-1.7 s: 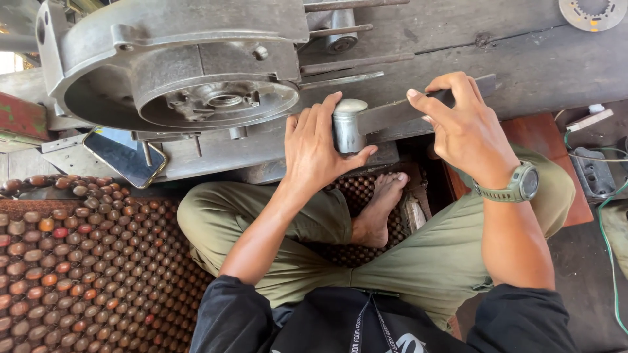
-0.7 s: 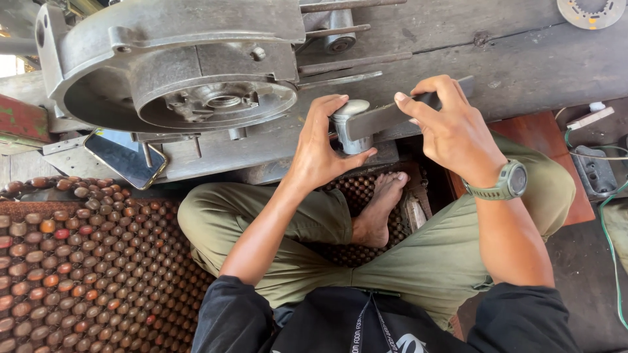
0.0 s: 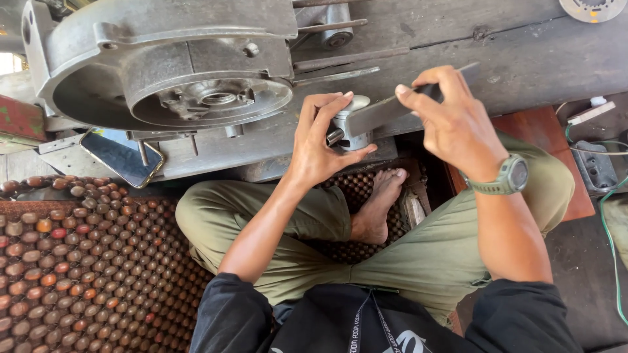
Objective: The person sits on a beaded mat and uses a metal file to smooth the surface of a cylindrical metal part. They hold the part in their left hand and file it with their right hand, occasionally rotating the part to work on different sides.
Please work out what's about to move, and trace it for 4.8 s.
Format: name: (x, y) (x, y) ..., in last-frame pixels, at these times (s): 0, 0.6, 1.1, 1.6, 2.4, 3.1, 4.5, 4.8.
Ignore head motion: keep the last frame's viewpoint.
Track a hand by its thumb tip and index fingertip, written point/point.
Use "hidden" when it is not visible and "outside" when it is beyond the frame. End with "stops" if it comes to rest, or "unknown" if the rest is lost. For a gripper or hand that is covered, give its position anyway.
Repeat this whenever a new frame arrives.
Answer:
silver cylindrical metal piston: (352, 125) (351, 123) (350, 123) (354, 126) (356, 117) (357, 118) (357, 112) (357, 113)
long flat dark metal file: (413, 100) (399, 105) (424, 89) (405, 98) (449, 81) (442, 85) (423, 101) (411, 108)
left hand: (375, 147)/(350, 97) (375, 146)/(350, 97) (374, 146)/(347, 94) (376, 148)/(348, 96) (374, 144)/(354, 96) (364, 140)/(348, 87) stops
right hand: (431, 105)/(399, 91) (419, 107)/(385, 95) (444, 95)/(413, 76) (427, 103)/(396, 81) (469, 90)/(439, 67) (464, 92)/(429, 75) (456, 111)/(405, 87) (441, 120)/(388, 111)

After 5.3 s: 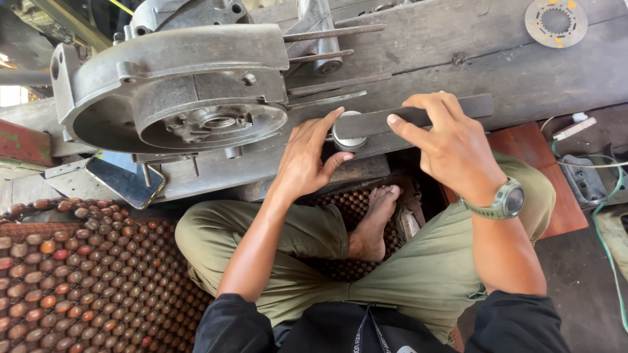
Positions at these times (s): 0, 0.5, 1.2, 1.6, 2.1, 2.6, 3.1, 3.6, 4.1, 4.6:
long flat dark metal file: (414, 117) (395, 129) (398, 128) (397, 129) (409, 119) (403, 125) (400, 130) (403, 124) stops
right hand: (439, 134)/(396, 121) (400, 134)/(371, 135) (420, 139)/(380, 133) (412, 133)/(376, 134) (433, 130)/(392, 123) (424, 139)/(385, 127) (423, 145)/(381, 135) (422, 133)/(384, 132) (430, 132)/(386, 129) (422, 130)/(384, 131)

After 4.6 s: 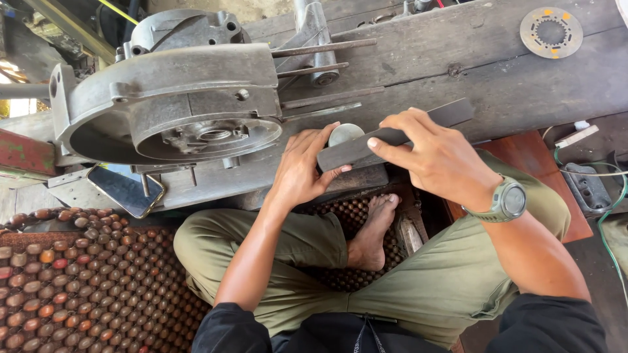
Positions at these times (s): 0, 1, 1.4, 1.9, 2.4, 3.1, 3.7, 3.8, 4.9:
long flat dark metal file: (394, 135) (396, 137) (400, 130) (397, 136) (407, 123) (409, 133) (414, 127) (410, 127) (392, 136)
right hand: (415, 142)/(377, 143) (419, 143)/(379, 143) (423, 140)/(379, 134) (406, 142)/(382, 143) (420, 131)/(390, 128) (413, 132)/(396, 128) (424, 131)/(389, 123) (419, 131)/(385, 125) (399, 143)/(375, 139)

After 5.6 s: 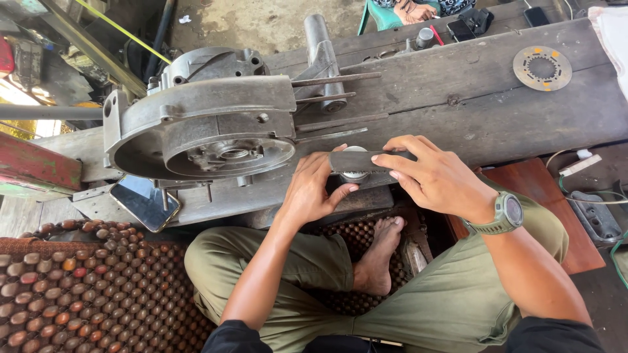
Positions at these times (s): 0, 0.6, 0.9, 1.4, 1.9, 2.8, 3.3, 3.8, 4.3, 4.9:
long flat dark metal file: (392, 161) (397, 162) (399, 161) (399, 161) (402, 158) stops
right hand: (398, 171)/(377, 163) (400, 171)/(383, 170) (402, 170)/(387, 169) (402, 168)/(384, 168) (404, 165)/(388, 166) (405, 164)/(388, 167) (402, 169)/(389, 172) (404, 166)/(388, 168) (406, 167)/(394, 171) (405, 165)/(387, 168)

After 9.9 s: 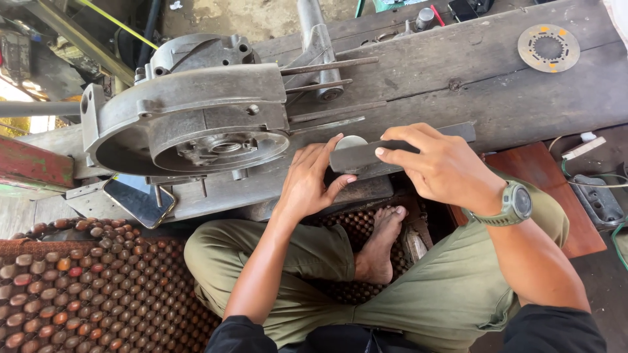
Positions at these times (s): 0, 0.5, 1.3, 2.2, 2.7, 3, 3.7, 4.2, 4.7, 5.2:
right hand: (406, 157)/(388, 161) (410, 154)/(390, 158) (406, 160)/(386, 164) (408, 157)/(389, 159) (407, 158)/(386, 159) (409, 154)/(387, 155) (413, 153)/(388, 152) (404, 162)/(375, 166) (401, 165)/(378, 169) (410, 155)/(386, 153)

